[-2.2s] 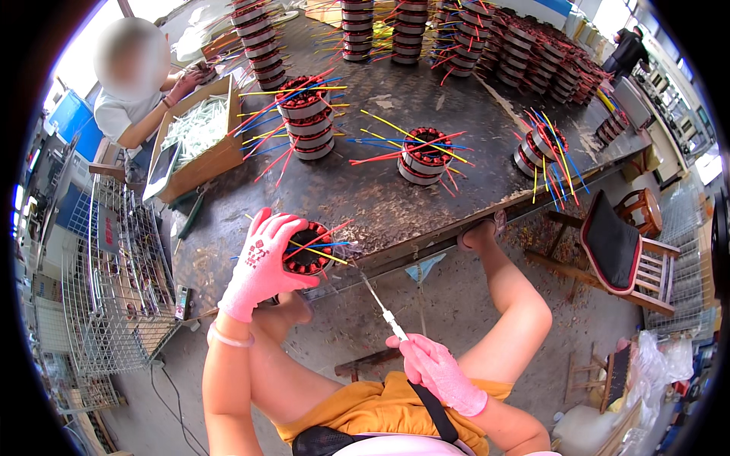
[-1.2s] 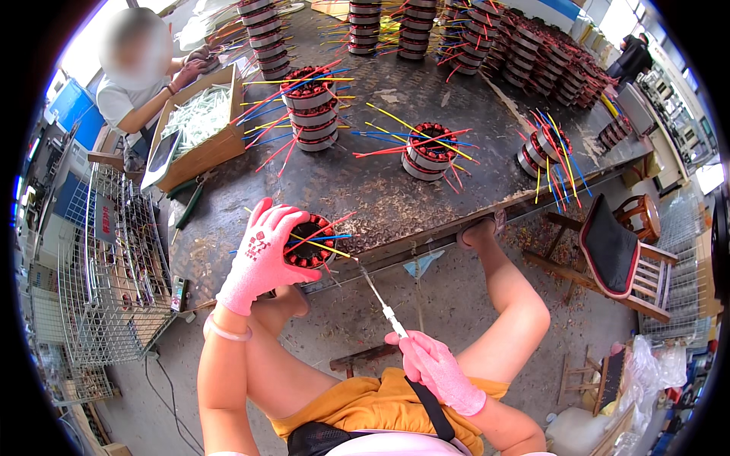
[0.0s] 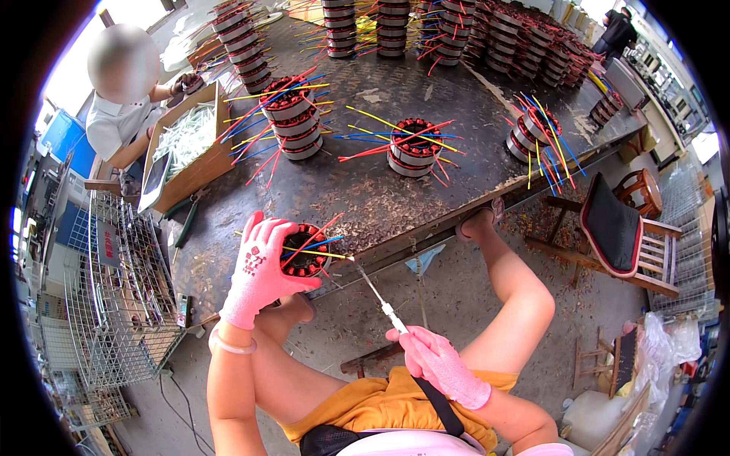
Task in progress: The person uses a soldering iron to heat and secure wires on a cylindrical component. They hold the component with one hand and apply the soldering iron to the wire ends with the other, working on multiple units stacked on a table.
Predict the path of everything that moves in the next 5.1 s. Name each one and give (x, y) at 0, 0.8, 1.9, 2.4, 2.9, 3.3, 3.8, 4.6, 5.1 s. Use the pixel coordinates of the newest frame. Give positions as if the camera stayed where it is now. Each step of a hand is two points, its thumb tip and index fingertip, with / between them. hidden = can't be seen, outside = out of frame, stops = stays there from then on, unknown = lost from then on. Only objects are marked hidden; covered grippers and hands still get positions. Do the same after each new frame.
left hand: (314, 283)/(297, 229) (313, 283)/(298, 229) (302, 289)/(307, 230) (300, 287)/(305, 226) (298, 287)/(305, 226) (313, 281)/(325, 220) (299, 286)/(307, 225) stops

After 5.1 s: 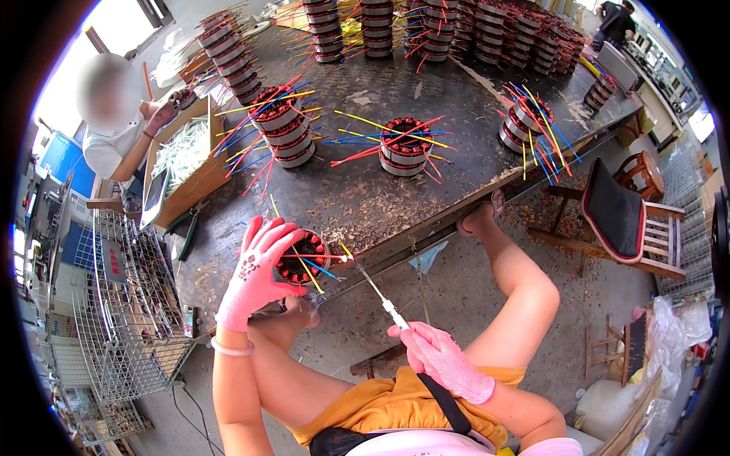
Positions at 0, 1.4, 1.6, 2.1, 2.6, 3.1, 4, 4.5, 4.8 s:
white-handled soldering torch: (389, 307) (389, 306) (388, 306) (390, 306) (419, 299) (447, 282) (453, 288) (453, 297) (468, 282)
round stator with colored wires: (300, 256) (300, 257) (298, 256) (299, 257) (288, 251) (248, 89) (267, 94) stops
left hand: (300, 292)/(303, 233) (301, 292)/(302, 233) (301, 292)/(302, 233) (301, 291)/(303, 234) (296, 284)/(280, 227) (265, 112)/(244, 78) (280, 207)/(264, 181) (291, 219)/(275, 203) (361, 205)/(344, 165)
right hand: (406, 330)/(389, 332) (405, 330)/(389, 332) (403, 329)/(387, 332) (406, 329)/(391, 332) (434, 328)/(415, 327) (460, 312)/(440, 310) (473, 315)/(447, 315) (474, 332)/(443, 323) (486, 316)/(457, 311)

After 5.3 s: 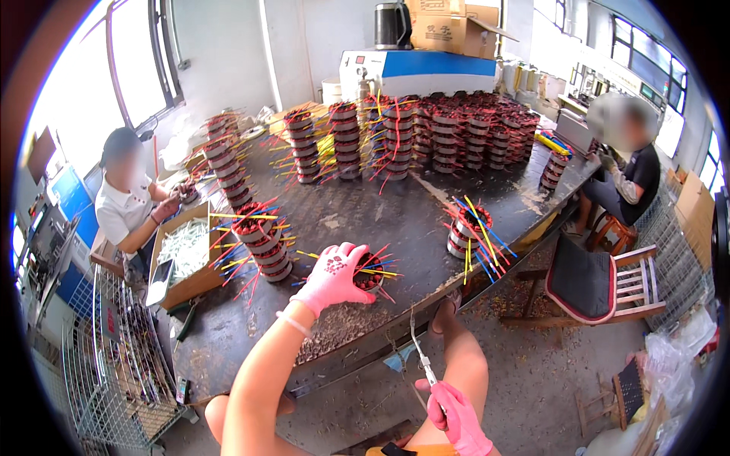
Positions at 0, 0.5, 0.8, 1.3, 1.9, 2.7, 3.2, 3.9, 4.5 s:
white-handled soldering torch: (425, 363) (362, 396) (354, 403) (347, 405) stops
round stator with colored wires: (363, 271) (276, 343) stops
left hand: (368, 302)/(364, 249) (291, 368)/(271, 321) (284, 371)/(274, 322) stops
right hand: (436, 387)/(418, 386) (375, 415)/(363, 416) (367, 423)/(358, 423) (359, 424)/(350, 425) stops

